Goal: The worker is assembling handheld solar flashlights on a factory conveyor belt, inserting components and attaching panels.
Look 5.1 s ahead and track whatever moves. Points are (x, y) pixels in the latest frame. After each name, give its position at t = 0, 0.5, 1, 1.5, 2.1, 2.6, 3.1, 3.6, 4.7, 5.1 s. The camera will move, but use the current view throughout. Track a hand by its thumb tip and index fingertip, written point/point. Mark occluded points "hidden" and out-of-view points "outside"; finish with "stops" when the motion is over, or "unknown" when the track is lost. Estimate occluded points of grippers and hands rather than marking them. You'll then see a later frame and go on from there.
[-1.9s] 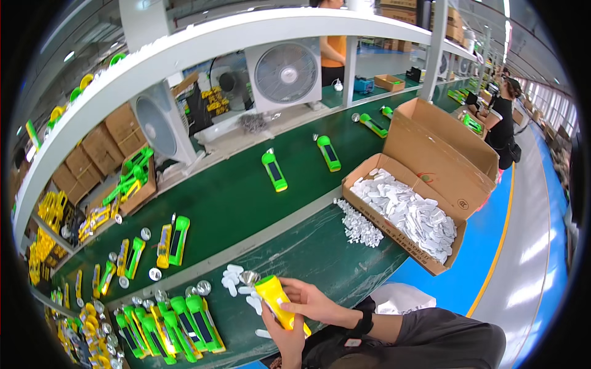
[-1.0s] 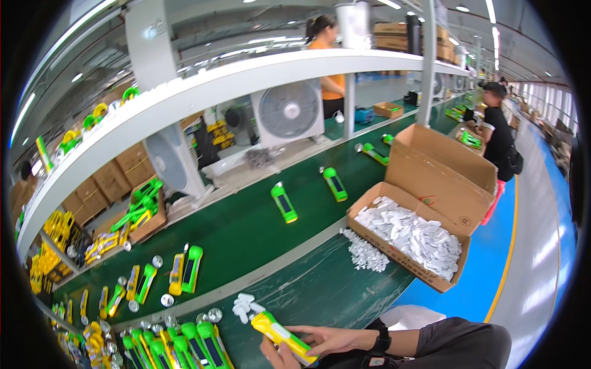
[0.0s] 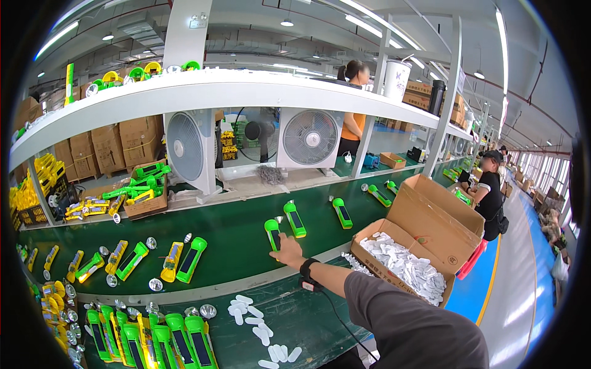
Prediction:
green and yellow solar flashlight: (274, 237) (288, 235) stops
green and yellow solar flashlight: (191, 259) (191, 259) (191, 259) (176, 255) (191, 257) (200, 254) (222, 268) (247, 276) stops
right hand: (272, 255)/(282, 237) (284, 247)/(280, 246) (300, 246)/(292, 245) (291, 250)/(283, 249) (293, 247)/(287, 246) (296, 248)/(289, 246) (290, 258)/(283, 252) (266, 293)/(260, 270) (271, 281)/(263, 270) (272, 280)/(264, 268)

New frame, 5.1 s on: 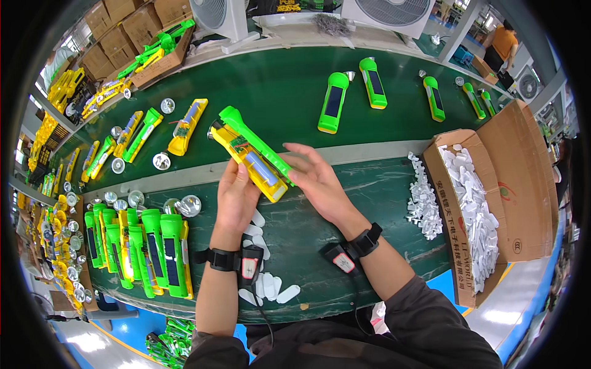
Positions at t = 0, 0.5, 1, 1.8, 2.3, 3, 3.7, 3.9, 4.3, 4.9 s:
green and yellow solar flashlight: (251, 155) (255, 153) (254, 152) (260, 155) (256, 153) (245, 162) (243, 158) (242, 160) (249, 160) (238, 156)
white oval plastic cover: hidden hidden hidden hidden hidden hidden (267, 286) (273, 212) (252, 158) (231, 158)
left hand: (240, 162)/(250, 146) (244, 161)/(254, 147) (245, 162)/(254, 147) (250, 165)/(258, 149) (247, 164)/(253, 148) (253, 162)/(254, 151) (248, 156)/(246, 146) (251, 160)/(246, 147) (266, 170)/(249, 147) (264, 166)/(240, 144)
right hand: (289, 172)/(283, 148) (292, 168)/(288, 144) (288, 171)/(283, 149) (298, 170)/(292, 151) (288, 176)/(284, 155) (281, 188)/(273, 167) (300, 283)/(276, 275) (280, 218)/(265, 195) (254, 157)/(256, 141) (236, 159)/(243, 154)

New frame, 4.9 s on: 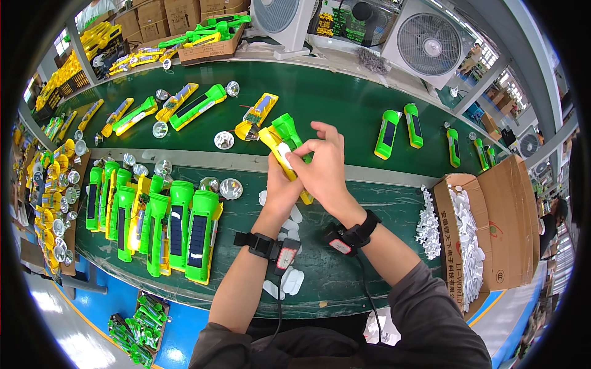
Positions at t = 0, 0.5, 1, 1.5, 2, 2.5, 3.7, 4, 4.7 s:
green and yellow solar flashlight: (288, 155) (293, 159) (298, 158) (304, 163) (303, 169) (320, 191) (319, 177) (313, 176) (312, 172)
white oval plastic cover: (286, 155) (284, 158) (289, 153) (299, 160) (292, 165) hidden (320, 166) (322, 167) hidden
small white plastic switch: hidden hidden hidden hidden hidden hidden (403, 179) (368, 168) hidden
left hand: (312, 170)/(291, 145) (314, 172)/(297, 147) (300, 162)/(299, 143) (299, 157)/(304, 142) (311, 169)/(311, 154) (322, 193)/(335, 183) (327, 187)/(324, 162) (326, 188)/(316, 154) (328, 189)/(313, 156)
right hand: (291, 157)/(298, 154) (302, 157)/(308, 145) (310, 181)/(311, 158) (310, 189)/(316, 166) (335, 177)/(336, 161) (339, 152)/(322, 166) (400, 183)/(405, 175) (371, 165)/(369, 165) (327, 160)/(327, 159)

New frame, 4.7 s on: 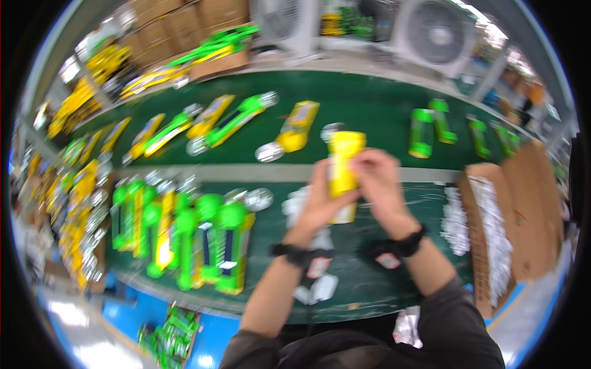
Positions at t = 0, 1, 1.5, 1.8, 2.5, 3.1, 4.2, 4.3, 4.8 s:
green and yellow solar flashlight: (344, 175) (353, 183) (370, 171) (397, 170) (386, 177) (403, 180) (406, 188) (407, 187) (403, 118)
white oval plastic cover: hidden (344, 172) (336, 165) (344, 177) (356, 173) hidden hidden hidden (358, 104)
small white plastic switch: hidden hidden hidden (360, 179) (343, 164) (349, 161) hidden hidden hidden
left hand: (360, 191)/(343, 159) (365, 195)/(352, 161) (358, 193)/(345, 159) (360, 205)/(351, 170) (341, 181)/(355, 176) (351, 202)/(354, 176) (355, 208)/(353, 183) (355, 208)/(354, 183) (365, 127)/(349, 108)
right hand: (357, 163)/(358, 161) (362, 165)/(369, 160) (355, 157)/(365, 141) (381, 157)/(364, 140) (399, 158)/(367, 153) (368, 167)/(355, 156) (360, 171)/(351, 160) (361, 171)/(351, 160) (392, 158)/(393, 150)

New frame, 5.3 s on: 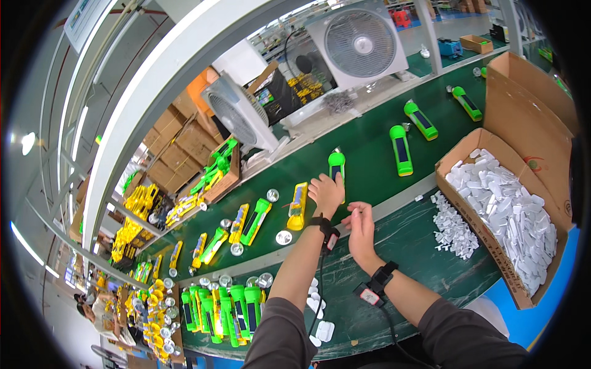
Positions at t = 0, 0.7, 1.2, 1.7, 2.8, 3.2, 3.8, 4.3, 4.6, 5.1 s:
green and yellow solar flashlight: (337, 174) (354, 169) stops
yellow flashlight half shell with battery: (297, 206) (248, 221) (158, 286) (147, 317) hidden hidden hidden hidden hidden hidden
left hand: (340, 175)/(322, 178) (251, 223)/(241, 208) (160, 284)/(153, 286) (152, 315)/(152, 320) (130, 358)/(136, 360) (144, 356)/(155, 355) (148, 344)/(158, 346) (132, 307)/(122, 306) (136, 210)/(123, 196) outside
right hand: (354, 210)/(352, 206) (359, 202)/(350, 206) (372, 197)/(365, 200) (363, 203)/(359, 207) (361, 206)/(357, 209) (365, 205)/(361, 207) (358, 210)/(355, 215) (354, 212)/(352, 215) (345, 219)/(345, 223) (337, 218)/(339, 220)

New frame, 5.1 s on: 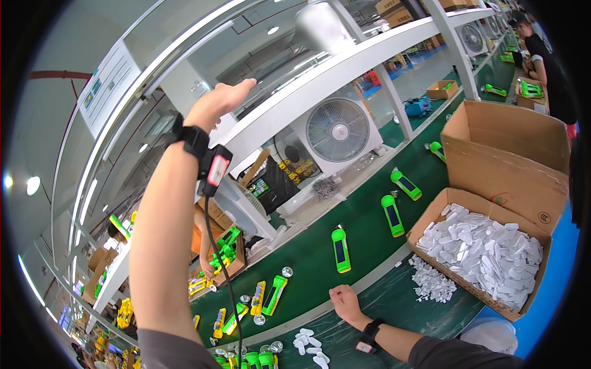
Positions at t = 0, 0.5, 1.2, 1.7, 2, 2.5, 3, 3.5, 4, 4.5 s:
smartphone: hidden (250, 106) (241, 73) (237, 70) (240, 74) (250, 96) hidden hidden hidden hidden
left hand: (252, 85)/(228, 99) (279, 95)/(250, 99) (256, 71)/(208, 75) (256, 76)/(207, 74) (260, 80)/(212, 74) (263, 77)/(218, 74) (251, 71)/(211, 73) (249, 97)/(214, 96) (256, 86)/(226, 94) (275, 76)/(233, 65)

